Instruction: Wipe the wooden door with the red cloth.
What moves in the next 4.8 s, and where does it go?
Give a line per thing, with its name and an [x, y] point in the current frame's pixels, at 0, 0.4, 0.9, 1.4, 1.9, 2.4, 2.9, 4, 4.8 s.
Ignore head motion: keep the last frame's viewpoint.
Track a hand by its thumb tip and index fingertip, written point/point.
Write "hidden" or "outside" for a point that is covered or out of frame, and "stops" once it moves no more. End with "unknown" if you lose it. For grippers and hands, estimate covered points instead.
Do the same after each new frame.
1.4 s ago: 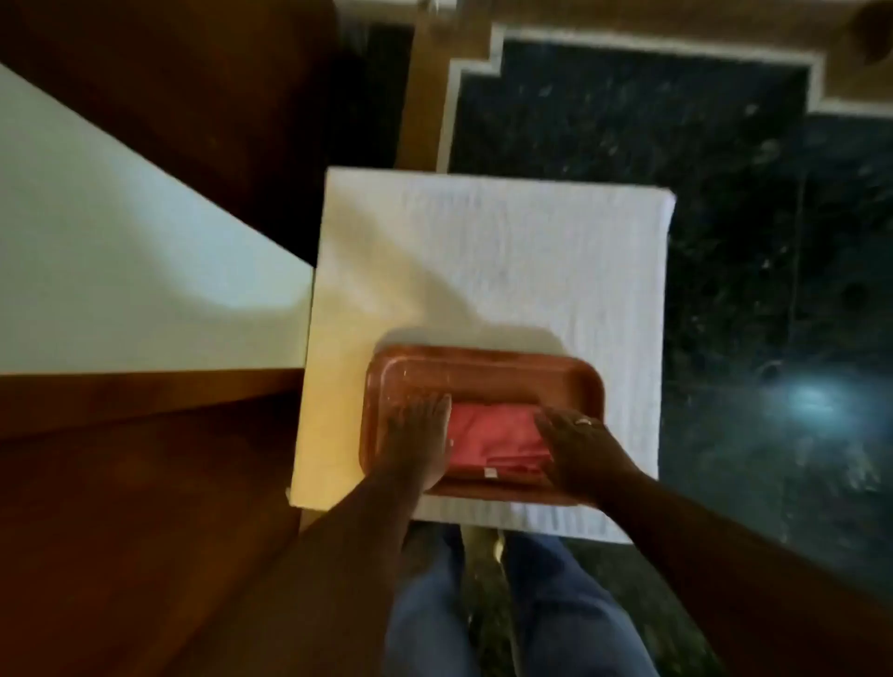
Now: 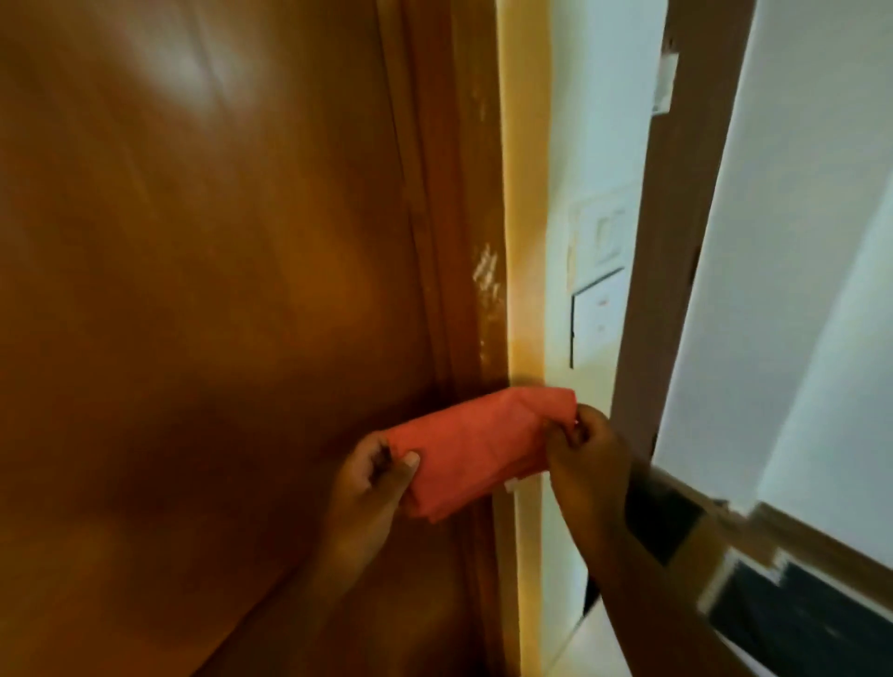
red cloth: [481, 447] [456, 403] [474, 281] [460, 155] [471, 285] outside outside outside hidden
left hand: [417, 454]/[414, 441] [386, 375]/[386, 327] [355, 188]/[316, 75] [361, 181]/[318, 70] [359, 182]/[321, 69] outside outside outside unknown
right hand: [552, 414]/[548, 410] [433, 394]/[507, 358] [426, 320]/[483, 261] [420, 221]/[473, 114] [437, 339]/[477, 251] [387, 18]/outside outside unknown

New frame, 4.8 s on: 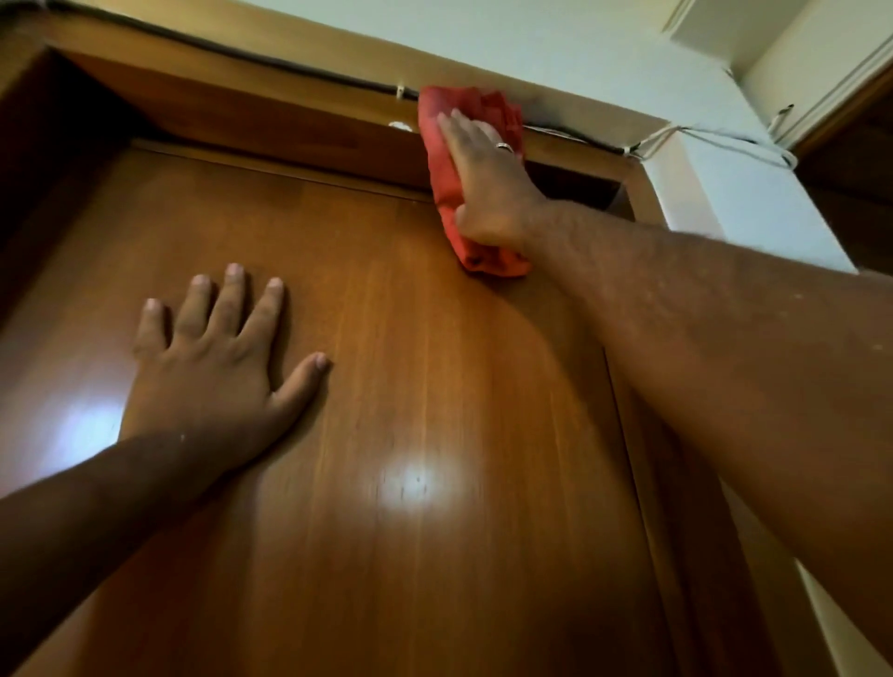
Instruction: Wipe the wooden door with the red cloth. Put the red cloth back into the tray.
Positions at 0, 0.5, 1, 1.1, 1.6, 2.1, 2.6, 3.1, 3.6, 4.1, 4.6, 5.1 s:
red cloth: [472, 179] [419, 167] [364, 155] [444, 168] [379, 160] [638, 243] [667, 355] [726, 524] hidden hidden hidden hidden
left hand: [320, 350]/[272, 275] [318, 350]/[272, 282] [311, 352]/[270, 277] [312, 353]/[271, 278] [310, 353]/[272, 278] [317, 358]/[273, 289] [381, 388]/[328, 320] outside outside outside unknown

